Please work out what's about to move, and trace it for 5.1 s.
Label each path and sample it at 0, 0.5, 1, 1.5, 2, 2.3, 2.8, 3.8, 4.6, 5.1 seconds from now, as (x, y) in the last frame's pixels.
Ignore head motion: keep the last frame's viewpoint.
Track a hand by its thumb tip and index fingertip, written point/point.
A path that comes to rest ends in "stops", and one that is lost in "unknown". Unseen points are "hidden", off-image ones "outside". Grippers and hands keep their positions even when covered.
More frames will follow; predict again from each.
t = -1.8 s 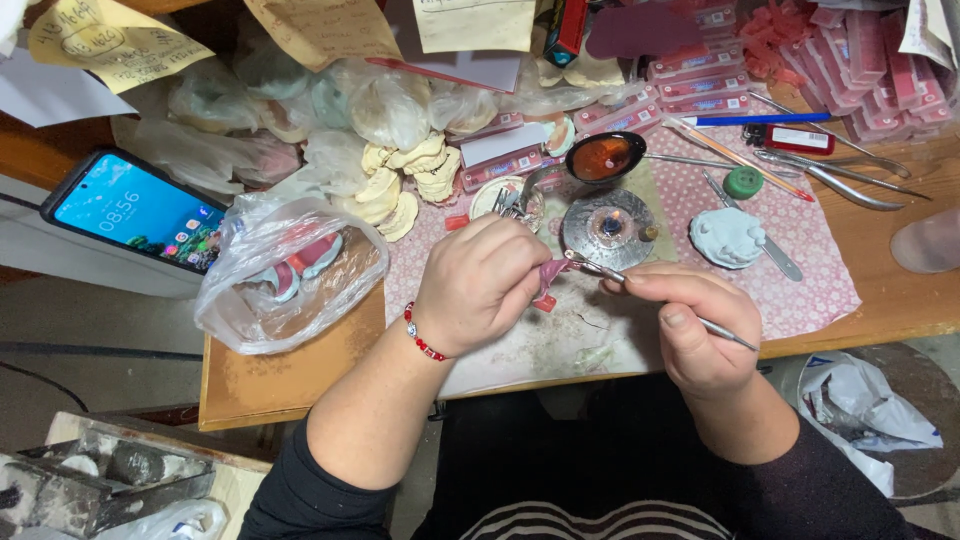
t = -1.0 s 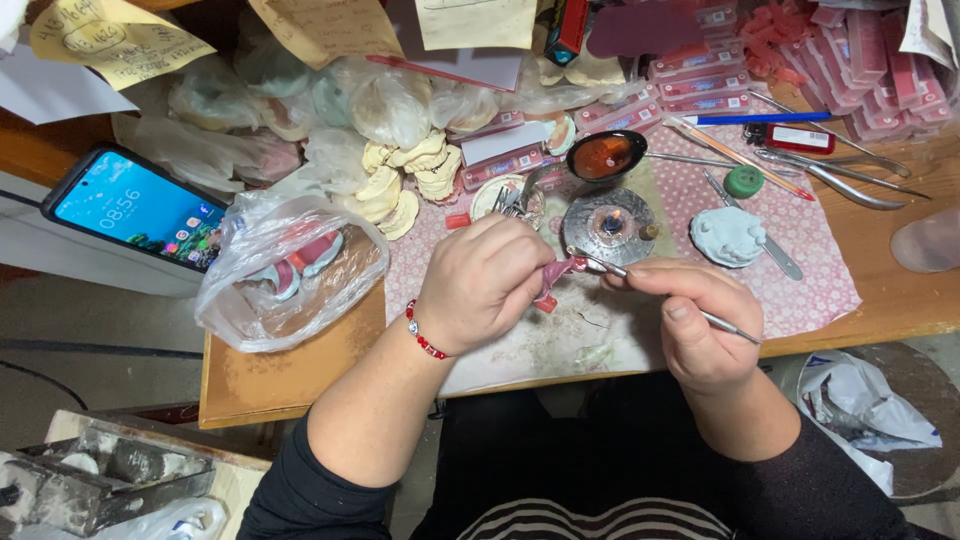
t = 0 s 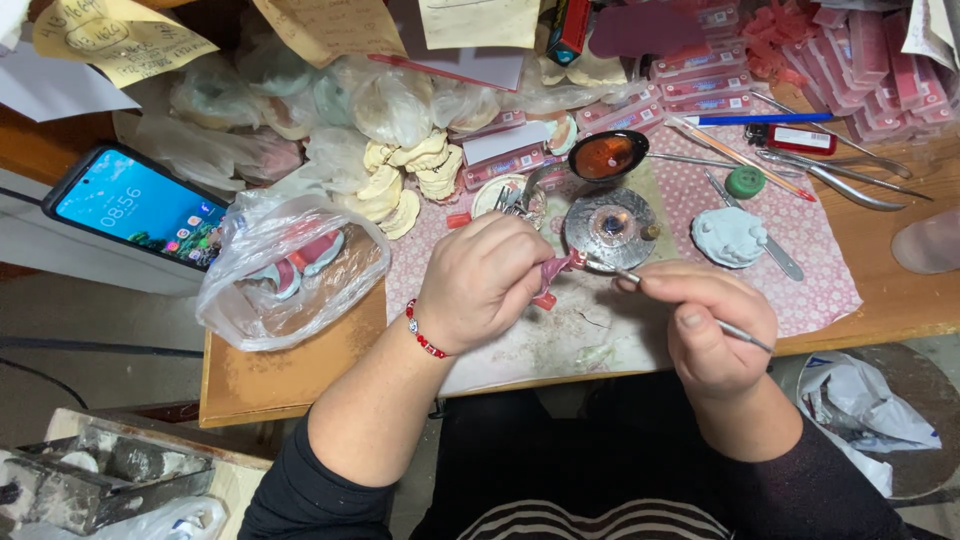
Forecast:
metal wax spatula: (675, 301) (675, 305) (670, 298) (714, 193) (725, 209) (678, 297) (676, 293) (683, 273) (733, 212) (659, 291)
pink wax denture base: (552, 273) (554, 272) (555, 277) (546, 271) (544, 269) (547, 267) (547, 267) (546, 271) (515, 237) (528, 290)
left hand: (549, 264)/(550, 262) (549, 264)/(550, 262) (551, 269)/(552, 268) (532, 261)/(535, 261) (533, 259)/(535, 257) (537, 257)/(536, 257) (545, 263)/(542, 258) (543, 267)/(540, 262) (523, 246)/(523, 253) (541, 299)/(543, 293)
right hand: (687, 311)/(646, 290) (683, 315)/(641, 294) (678, 310)/(642, 288) (708, 191)/(698, 176) (718, 204)/(709, 192) (689, 305)/(654, 282) (682, 300)/(644, 281) (670, 275)/(637, 251) (725, 209)/(716, 197) (616, 329)/(622, 317)

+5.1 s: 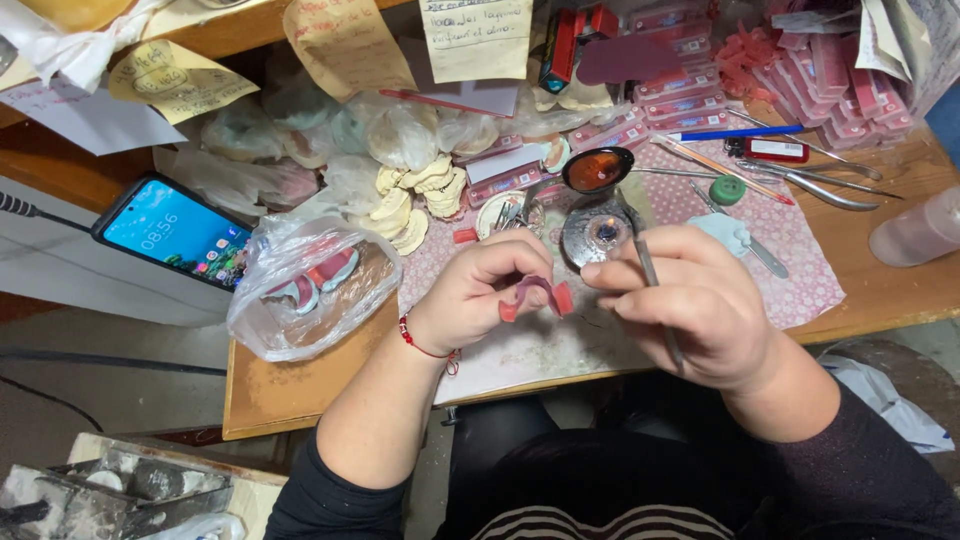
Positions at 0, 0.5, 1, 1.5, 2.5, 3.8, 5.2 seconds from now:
metal wax spatula: (651, 280) (601, 313) (632, 267) (699, 241) (697, 241) (669, 288) (666, 281)
pink wax denture base: (534, 288) (544, 303) (565, 274) (547, 251) (556, 251) (564, 257) (566, 265)
left hand: (547, 295)/(548, 291) (548, 315)/(549, 313) (559, 287)/(561, 270) (541, 251)/(544, 251) (548, 251)/(552, 253) (555, 257)/(558, 259) (558, 262)/(559, 268)
right hand: (615, 318)/(620, 305) (603, 331)/(592, 326) (574, 303)/(620, 278) (691, 235)/(672, 218) (702, 233)/(673, 225) (675, 291)/(644, 282) (677, 284)/(645, 275)

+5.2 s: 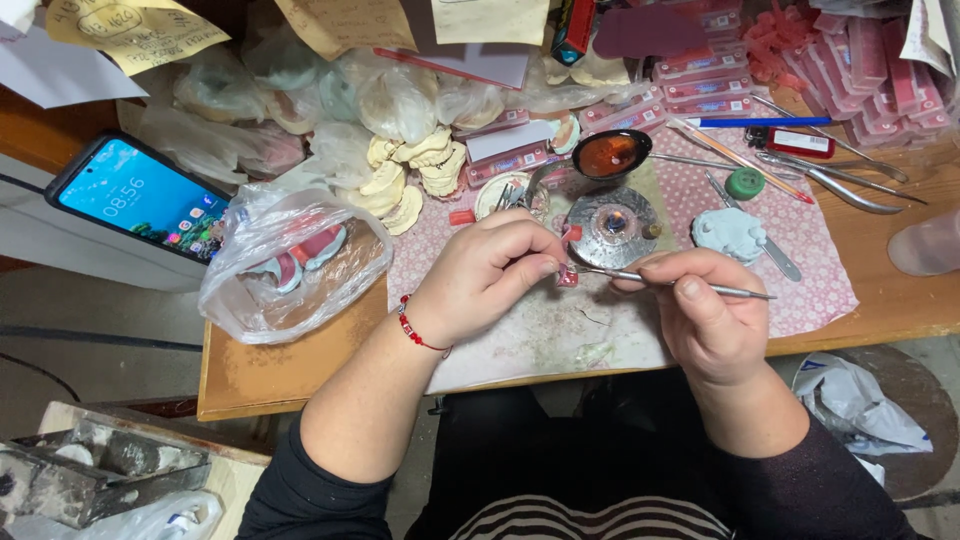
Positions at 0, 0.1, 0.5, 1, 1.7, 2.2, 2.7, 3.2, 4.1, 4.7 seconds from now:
metal wax spatula: (672, 282) (672, 282) (673, 286) (675, 294) (672, 292) (725, 220) (725, 193) (692, 240) (617, 298) (632, 278)
pink wax denture base: (567, 261) (567, 261) (567, 262) (567, 263) (564, 265) (561, 261) (552, 250) (544, 248) (547, 315) (571, 277)
left hand: (558, 257)/(560, 263) (558, 257)/(560, 263) (559, 256)/(560, 263) (558, 258)/(559, 264) (556, 261)/(558, 267) (546, 258)/(548, 265) (535, 247)/(543, 253) (528, 240)/(543, 250) (543, 293)/(564, 306) (551, 286)/(580, 274)
right hand: (684, 287)/(649, 275) (683, 288)/(648, 276) (687, 288)/(652, 279) (689, 298)/(652, 287) (681, 299)/(647, 283) (723, 212)/(697, 197) (711, 192)/(698, 178) (690, 233)/(668, 223) (581, 324)/(587, 326) (576, 313)/(617, 287)

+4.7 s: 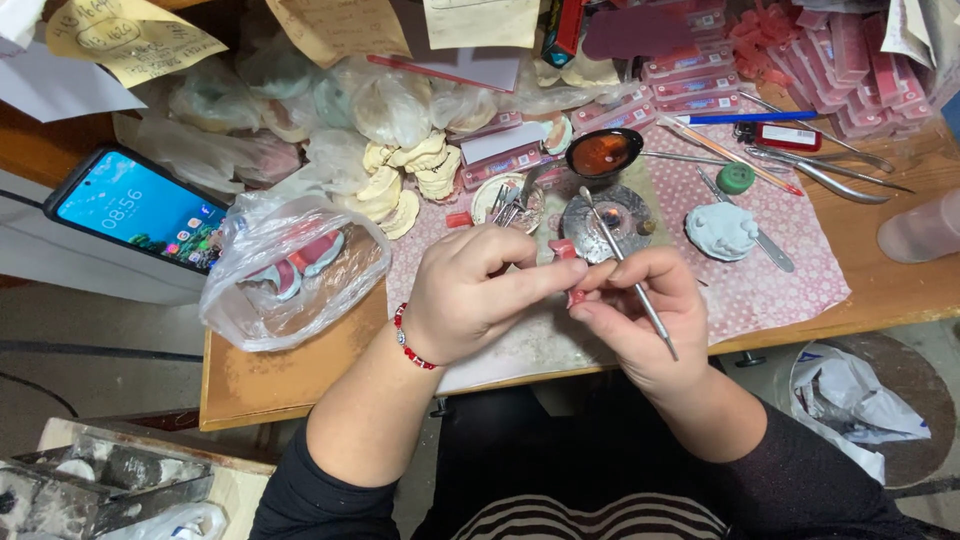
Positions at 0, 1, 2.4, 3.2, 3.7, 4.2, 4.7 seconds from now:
metal wax spatula: (630, 273) (699, 236) (660, 281) (658, 282) (656, 285) (664, 283) (654, 287)
pink wax denture base: (570, 273) (552, 247) (558, 257) (556, 261) stops
left hand: (551, 282)/(580, 270) (535, 236)/(560, 228) (539, 239)/(567, 241) stops
right hand: (576, 309)/(615, 282) (708, 225)/(677, 218) (667, 284)/(631, 276) (666, 285)/(627, 275) (662, 287)/(623, 278) (672, 286)/(633, 276) (662, 293)/(625, 280)

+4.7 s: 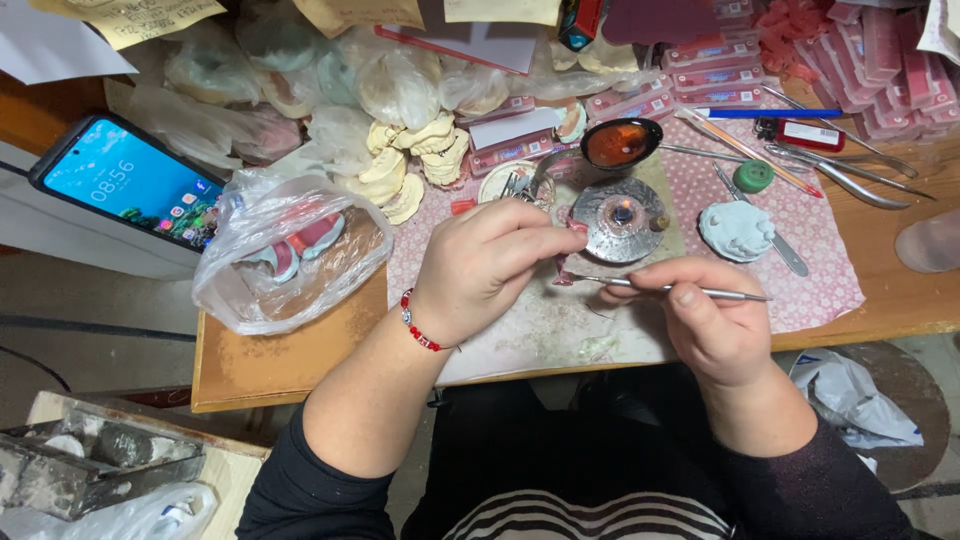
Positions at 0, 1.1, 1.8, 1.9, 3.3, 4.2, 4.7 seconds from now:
metal wax spatula: (666, 287) (752, 191) (606, 294) (608, 290) (713, 244) (713, 242) (673, 293)
pink wax denture base: (564, 260) (546, 235) (556, 282) stops
left hand: (548, 238)/(578, 242) (536, 241)/(556, 205) (550, 279)/(557, 263) (557, 285)/(565, 268) (552, 272)/(554, 260) stops
right hand: (674, 294)/(635, 278) (738, 185)/(723, 177) (561, 309)/(567, 306) (562, 297)/(570, 300) (704, 235)/(688, 222) (704, 236)/(688, 223) (675, 304)/(642, 283)

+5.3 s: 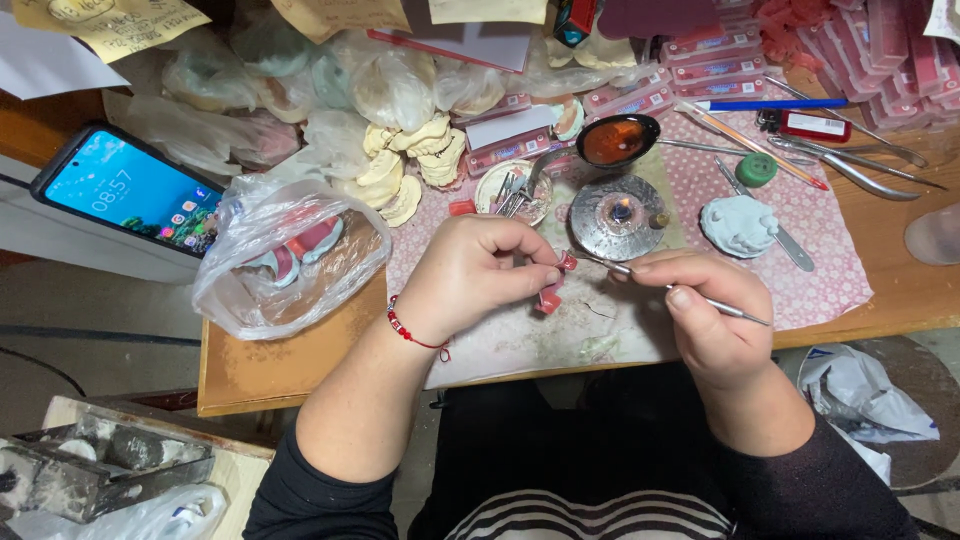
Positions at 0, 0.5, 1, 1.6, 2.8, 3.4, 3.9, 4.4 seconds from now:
metal wax spatula: (670, 288) (667, 296) (677, 294) (661, 300) (785, 166) (737, 190) (714, 190) (714, 190)
pink wax denture base: (554, 283) (553, 284) (553, 284) (552, 286) (551, 276) (542, 257) (530, 257) (516, 367)
light blue dental cast: (739, 225) (739, 225) (739, 225) (739, 225) (739, 225) (739, 225) (737, 231) (547, 334)
left hand: (552, 277)/(553, 267) (552, 277)/(553, 267) (548, 276)/(551, 267) (548, 279)/(551, 270) (547, 268)/(542, 263) (546, 252)/(549, 200) (527, 255)/(528, 222) (520, 354)/(529, 349)
right hand: (673, 299)/(643, 279) (667, 310)/(638, 291) (674, 303)/(642, 288) (660, 311)/(633, 294) (777, 173)/(754, 166) (734, 182)/(719, 175) (705, 255)/(757, 205) (549, 362)/(556, 293)

